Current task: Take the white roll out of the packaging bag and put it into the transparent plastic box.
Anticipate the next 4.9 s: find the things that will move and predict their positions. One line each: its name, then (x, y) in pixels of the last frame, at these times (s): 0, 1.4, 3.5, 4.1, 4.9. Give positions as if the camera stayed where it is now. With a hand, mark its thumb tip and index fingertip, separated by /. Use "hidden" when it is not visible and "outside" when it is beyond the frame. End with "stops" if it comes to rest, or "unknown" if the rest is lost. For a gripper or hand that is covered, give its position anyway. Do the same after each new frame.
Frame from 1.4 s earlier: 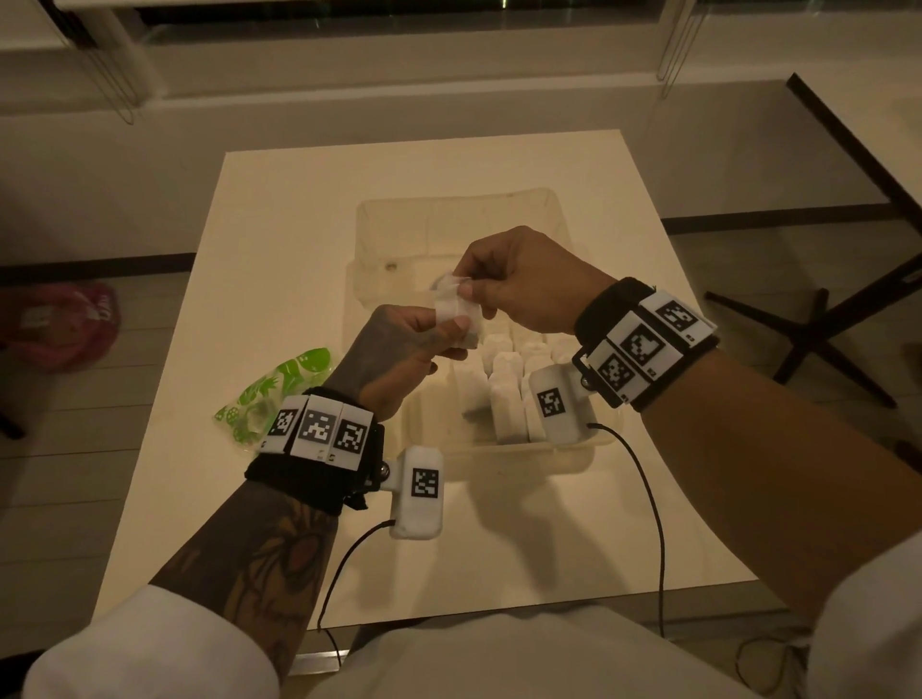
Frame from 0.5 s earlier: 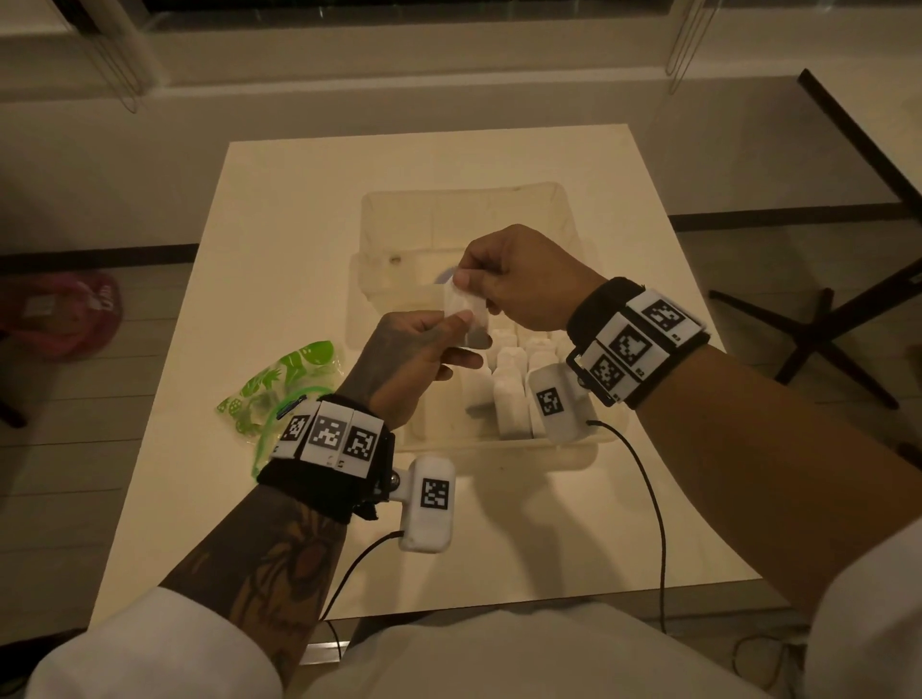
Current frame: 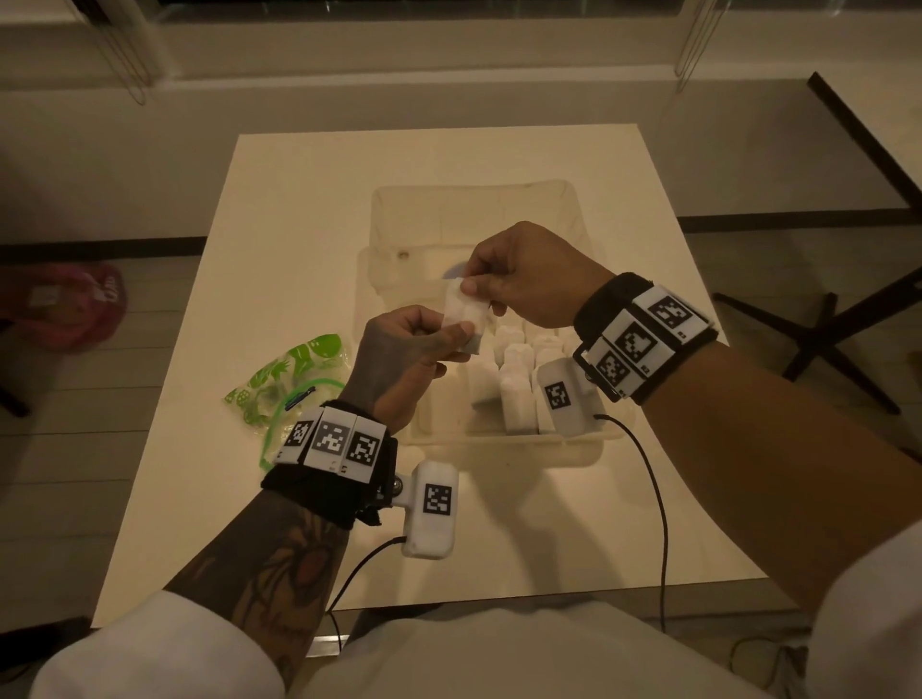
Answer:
green-printed zip bag: (285, 389) (285, 389) (288, 383) (292, 385) (310, 401)
white roll: (465, 311) (479, 369) hidden hidden hidden
left hand: (467, 322)/(456, 325) (418, 376)/(419, 396) (325, 410)/(310, 407) (346, 432)/(327, 420) (428, 372)/(408, 359)
right hand: (463, 282)/(463, 292) (483, 381)/(497, 366) (452, 358)/(468, 368) (451, 359)/(466, 372) (406, 367)/(412, 360)

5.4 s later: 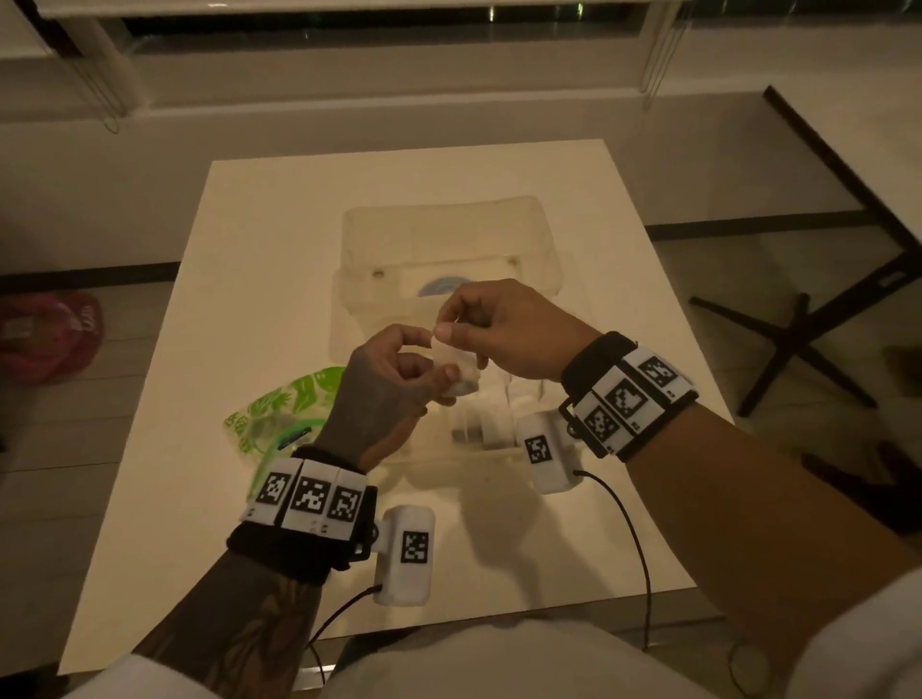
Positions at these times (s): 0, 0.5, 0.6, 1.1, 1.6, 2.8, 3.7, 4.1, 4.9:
white roll: (455, 360) (455, 348) (451, 347) (435, 340) (433, 344) (442, 367) (440, 362) (441, 370) (436, 361)
left hand: (455, 361)/(437, 341) (451, 361)/(434, 357) (454, 364)/(434, 362) (425, 356)/(410, 354) (422, 356)/(419, 358) (439, 359)/(432, 361) (455, 366)/(461, 374) (452, 366)/(460, 381) (431, 361)/(453, 372)
right hand: (439, 327)/(445, 335) (449, 311)/(450, 324) (446, 311)/(449, 326) (439, 304)/(443, 320) (432, 307)/(437, 323) (427, 326)/(429, 338) (431, 326)/(433, 340) (424, 342)/(432, 356) (430, 329)/(437, 344)

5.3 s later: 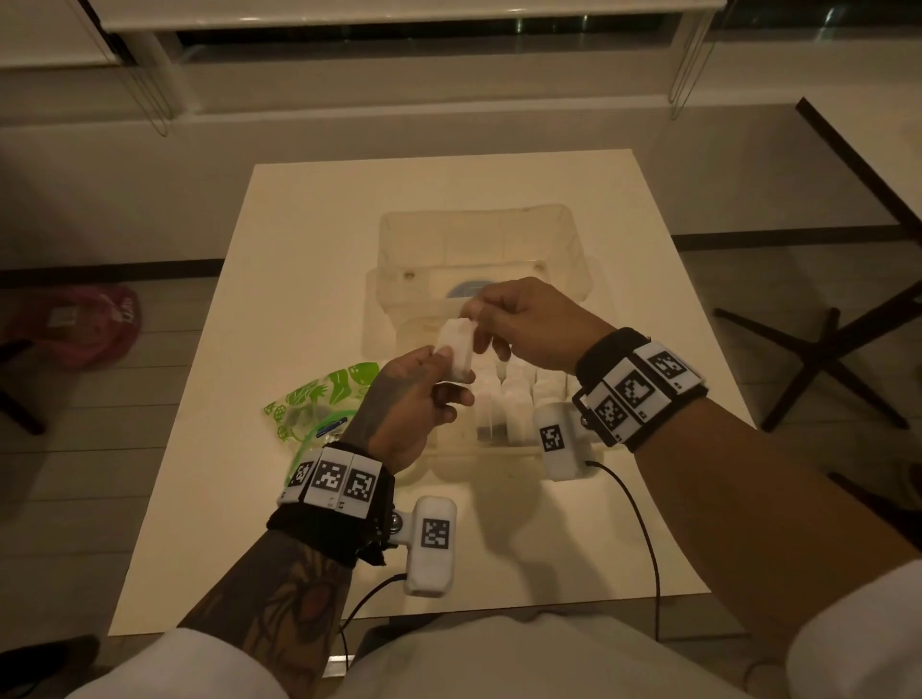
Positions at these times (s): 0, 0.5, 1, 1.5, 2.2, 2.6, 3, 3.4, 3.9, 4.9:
white roll: (454, 349) (447, 385) (447, 368) (481, 416) (490, 415) stops
white roll: hidden hidden hidden hidden hidden hidden hidden hidden (361, 426) (465, 334)
left hand: (445, 349)/(465, 361) (445, 348)/(469, 378) (446, 368)/(471, 390) (362, 412)/(383, 430) (364, 441)/(366, 452) (368, 454)/(345, 441) (356, 444)/(346, 441) (341, 468)/(337, 448) (360, 405)/(366, 403) (463, 340)/(462, 346)
right hand: (474, 306)/(462, 321) (467, 357)/(443, 342) (457, 355)/(458, 357) (487, 412)/(491, 412) (498, 429)/(511, 395) (482, 419)/(504, 392) (478, 403)/(511, 396) (472, 402)/(506, 407) (439, 393)/(447, 384) (468, 310)/(469, 324)

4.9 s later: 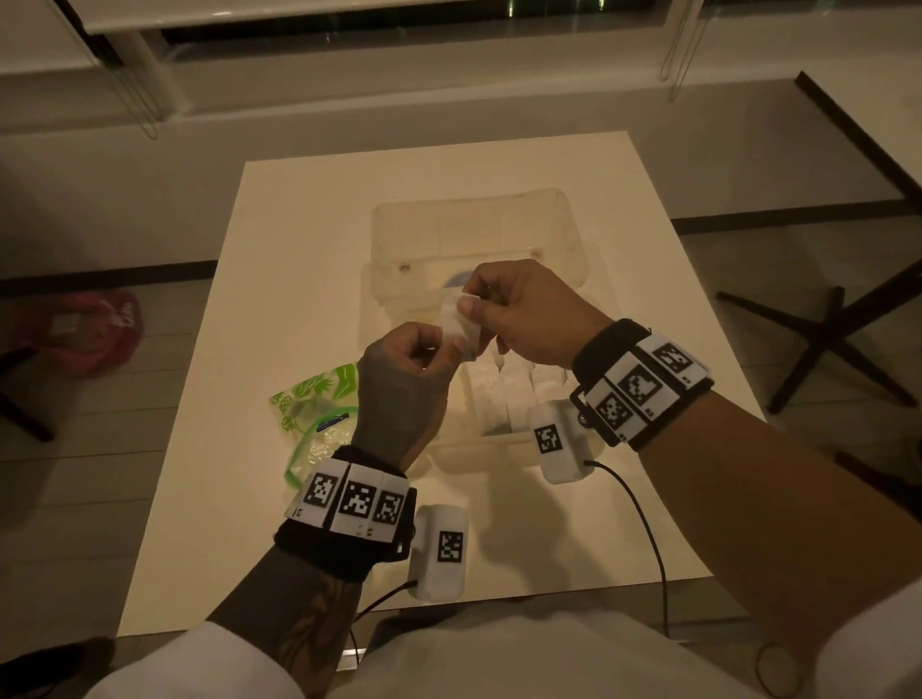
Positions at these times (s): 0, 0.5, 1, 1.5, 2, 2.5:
white roll: (460, 323) (464, 339) (472, 341) stops
left hand: (457, 329)/(456, 335) (485, 349)/(492, 351) (488, 347)/(498, 361) (483, 344)/(495, 351) (460, 328)/(478, 340) (461, 342)/(478, 349)

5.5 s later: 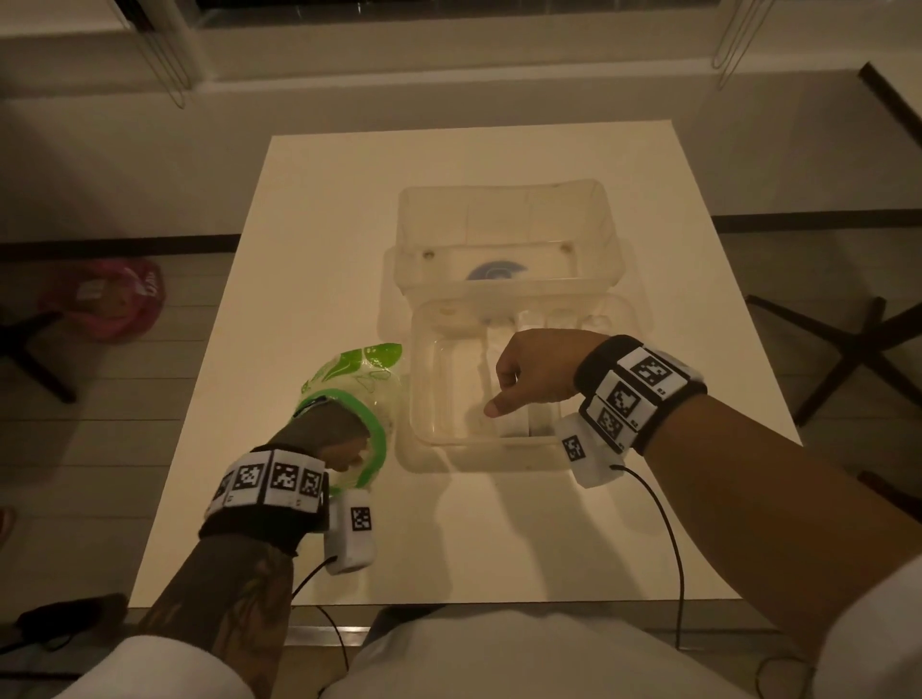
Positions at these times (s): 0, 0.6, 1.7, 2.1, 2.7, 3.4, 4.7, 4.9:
green-printed zip bag: (351, 396) (333, 392) stops
white roll: hidden (363, 412) (490, 310) (490, 322) (489, 323) (475, 316) (476, 319) (477, 324)
left hand: (366, 431)/(364, 445) (365, 402)/(351, 416) (491, 320)/(487, 325) (497, 326)/(505, 332) (507, 334)/(511, 334) (480, 321)/(480, 316) (454, 303)/(490, 319) (462, 302)/(495, 317)
right hand: (483, 406)/(519, 402) (475, 392)/(496, 390) (489, 276)/(489, 295) (493, 287)/(488, 302) (489, 303)/(486, 309) (493, 292)/(470, 242) (508, 287)/(478, 298) (508, 305)/(477, 304)

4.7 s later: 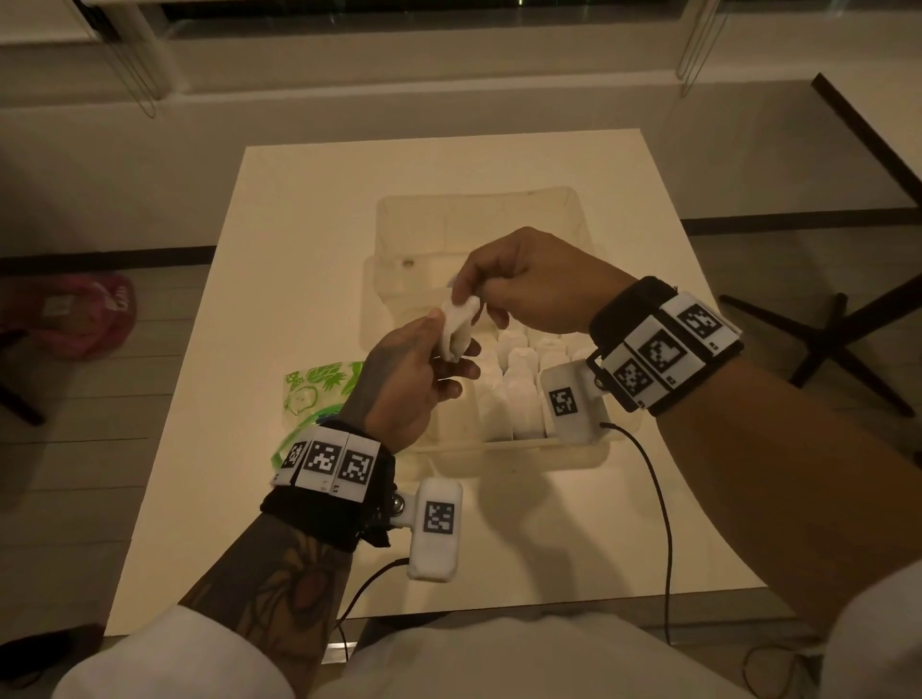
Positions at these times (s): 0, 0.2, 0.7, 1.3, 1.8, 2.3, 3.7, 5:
white roll: (457, 326) (457, 331) (465, 327) (459, 327) (447, 330) (450, 355) (447, 354) hidden
left hand: (434, 311)/(470, 326) (442, 310)/(475, 324) (484, 344)/(486, 352) (459, 329)/(471, 343) (429, 337)/(440, 334) (384, 403)/(396, 417) (359, 436)/(350, 424) (331, 428)/(327, 433)
right hand: (487, 294)/(457, 305) (487, 311)/(457, 311) (465, 307)/(457, 289) (460, 302)/(457, 299) (448, 304)/(440, 303) (447, 339)/(442, 336) (449, 333)/(440, 336) (402, 378)/(421, 386)

